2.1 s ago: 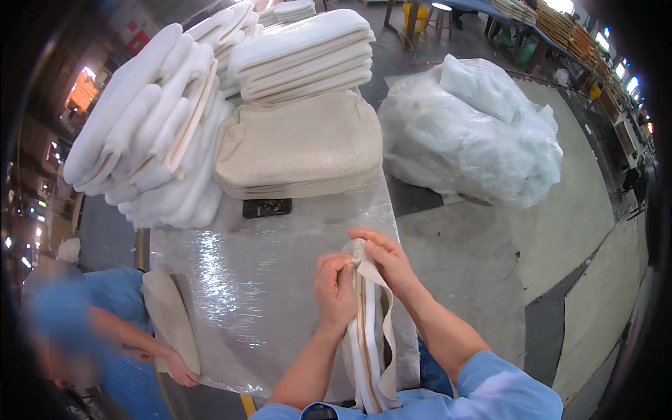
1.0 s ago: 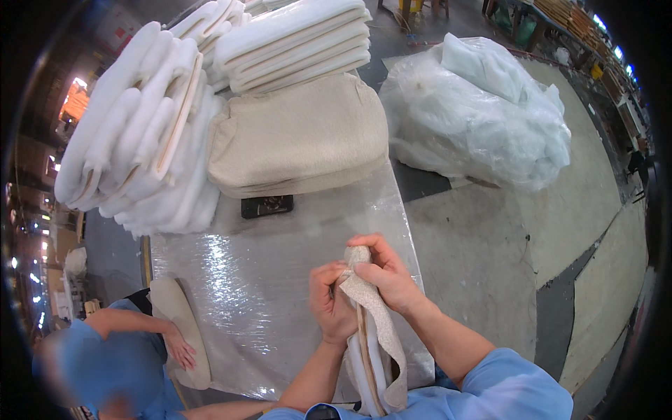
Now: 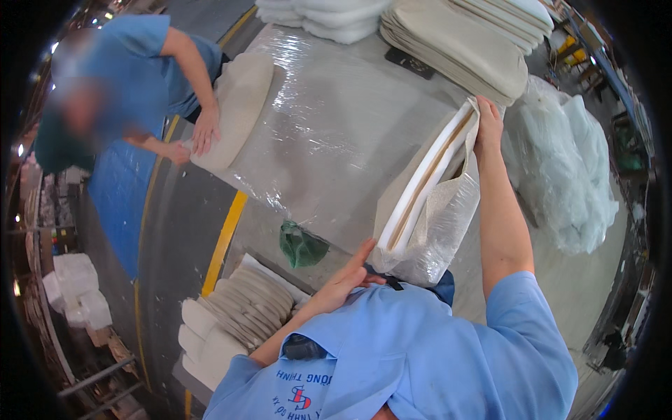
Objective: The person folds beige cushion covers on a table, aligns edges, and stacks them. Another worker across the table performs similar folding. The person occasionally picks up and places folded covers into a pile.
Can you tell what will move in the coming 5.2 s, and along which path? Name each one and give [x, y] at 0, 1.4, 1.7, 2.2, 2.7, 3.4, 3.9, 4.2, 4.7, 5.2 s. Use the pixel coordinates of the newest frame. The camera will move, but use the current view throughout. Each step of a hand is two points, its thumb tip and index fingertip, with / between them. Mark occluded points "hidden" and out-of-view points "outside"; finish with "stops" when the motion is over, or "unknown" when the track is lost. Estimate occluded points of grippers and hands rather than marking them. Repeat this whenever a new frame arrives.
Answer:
padded cushion in beige fabric cover: [430, 194] [409, 200] [414, 194] [419, 167] [435, 161] [453, 153] [460, 164] [472, 178] [462, 234] [428, 192]
left hand: [363, 268]/[369, 243] [420, 113]/[425, 114] [409, 104]/[411, 92] [409, 109]/[412, 95] [426, 117]/[427, 111] [441, 123]/[443, 118] [457, 123]/[459, 115] [477, 135]/[482, 128] [412, 222]/[402, 203] [411, 217]/[408, 184]
right hand: [481, 98]/[475, 95] [463, 83]/[446, 79] [433, 70]/[412, 63] [429, 116]/[427, 97] [435, 121]/[436, 115] [469, 75]/[443, 75] [470, 119]/[459, 102] [486, 132]/[479, 133] [521, 209]/[519, 208] [447, 186]/[463, 162]

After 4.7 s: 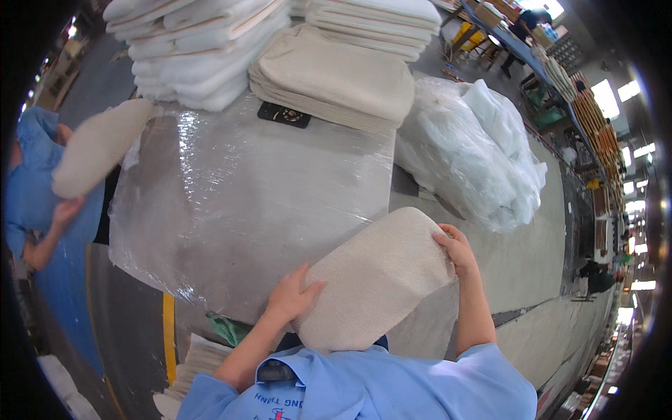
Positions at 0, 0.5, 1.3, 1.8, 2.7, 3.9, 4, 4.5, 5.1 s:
padded cushion in beige fabric cover: [376, 278] [329, 254] [314, 261] [311, 268] [312, 271] [318, 276] [315, 275] [319, 263] [317, 263]
left hand: [320, 284]/[307, 266] [318, 279]/[305, 248] [319, 333]/[325, 323] [322, 309]/[314, 278] [267, 309]/[257, 300] [342, 312]/[342, 312] [342, 312]/[341, 313] [262, 265]/[255, 256] [262, 263]/[255, 251]
right hand: [434, 231]/[433, 228] [346, 237]/[357, 207] [298, 289]/[290, 260] [323, 240]/[326, 210] [293, 296]/[286, 269] [319, 308]/[302, 294] [314, 303]/[296, 289] [307, 300]/[289, 285] [302, 299]/[285, 282]

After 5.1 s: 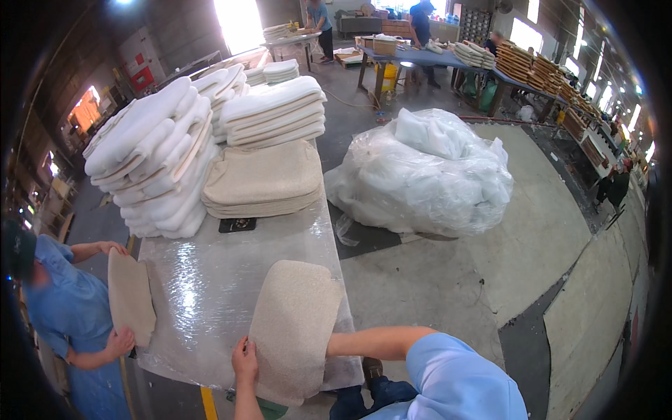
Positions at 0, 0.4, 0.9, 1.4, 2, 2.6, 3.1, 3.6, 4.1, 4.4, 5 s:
left hand: [252, 342]/[246, 335] [253, 335]/[248, 327] [254, 329]/[249, 320] [254, 330]/[248, 320] [272, 322]/[253, 308] [304, 339]/[287, 318] [359, 369]/[364, 358] [328, 365]/[320, 359] [315, 362]/[309, 362] [317, 363]/[313, 363] [255, 329]/[249, 323]
right hand: [299, 364]/[279, 354] [301, 364]/[281, 353] [300, 364]/[279, 354] [303, 365]/[281, 354] [348, 394]/[337, 390] [388, 348]/[385, 344] [377, 352]/[373, 350] [326, 340]/[329, 344] [323, 370]/[318, 361] [299, 372]/[291, 360] [279, 362]/[273, 349]

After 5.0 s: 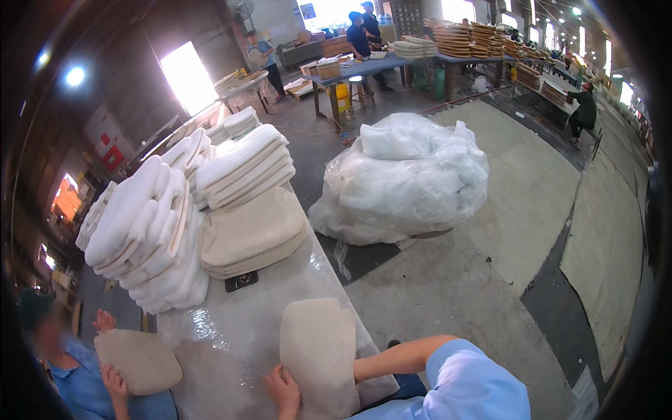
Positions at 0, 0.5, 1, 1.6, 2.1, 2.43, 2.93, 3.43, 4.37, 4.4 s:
left hand: [284, 370]/[278, 366] [290, 370]/[279, 364] [282, 355]/[275, 349] [285, 344]/[279, 337] [285, 346]/[278, 340] [283, 345]/[276, 339] [285, 340]/[278, 335] [303, 345]/[290, 333] [334, 402]/[336, 397] [336, 402]/[336, 396]
right hand: [315, 394]/[306, 384] [318, 386]/[309, 376] [329, 380]/[318, 368] [328, 378]/[318, 365] [318, 367]/[318, 348] [320, 369]/[320, 348] [324, 377]/[321, 352] [400, 377]/[392, 373] [359, 374]/[360, 377] [358, 374]/[359, 376]

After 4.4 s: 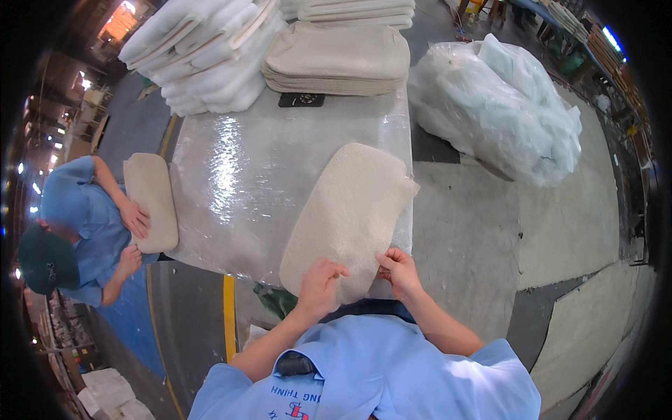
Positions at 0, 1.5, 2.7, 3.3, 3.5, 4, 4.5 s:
thin clear plastic film: hidden hidden hidden hidden [373, 290] [448, 277] [405, 263]
left hand: [345, 275]/[347, 269] [329, 221]/[326, 201] [351, 164]/[353, 148] [356, 201]/[363, 183] [354, 200]/[361, 182] [336, 259]/[342, 237] [340, 261]/[343, 241]
right hand: [378, 255]/[377, 257] [352, 217]/[347, 202] [370, 250]/[362, 227] [381, 268]/[380, 264] [385, 296]/[385, 294] [479, 280]/[476, 282] [379, 287]/[376, 275]

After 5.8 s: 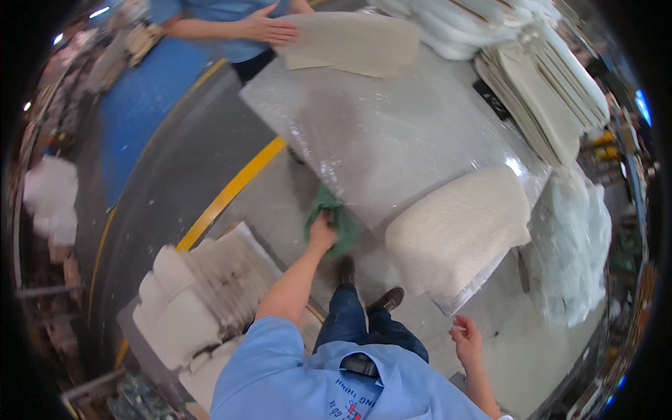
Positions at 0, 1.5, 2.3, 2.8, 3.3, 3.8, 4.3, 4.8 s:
left hand: [331, 216]/[330, 204] [455, 278]/[463, 268] [408, 238]/[401, 208] [466, 223]/[465, 192] [467, 237]/[475, 207] [424, 277]/[434, 248] [356, 204]/[374, 206] [362, 229]/[393, 232]
right hand: [450, 330]/[454, 318] [452, 295]/[450, 282] [439, 278]/[433, 258] [461, 248]/[464, 225] [491, 262]/[490, 246] [477, 212]/[482, 185] [550, 203]/[534, 203] [536, 233]/[520, 227]

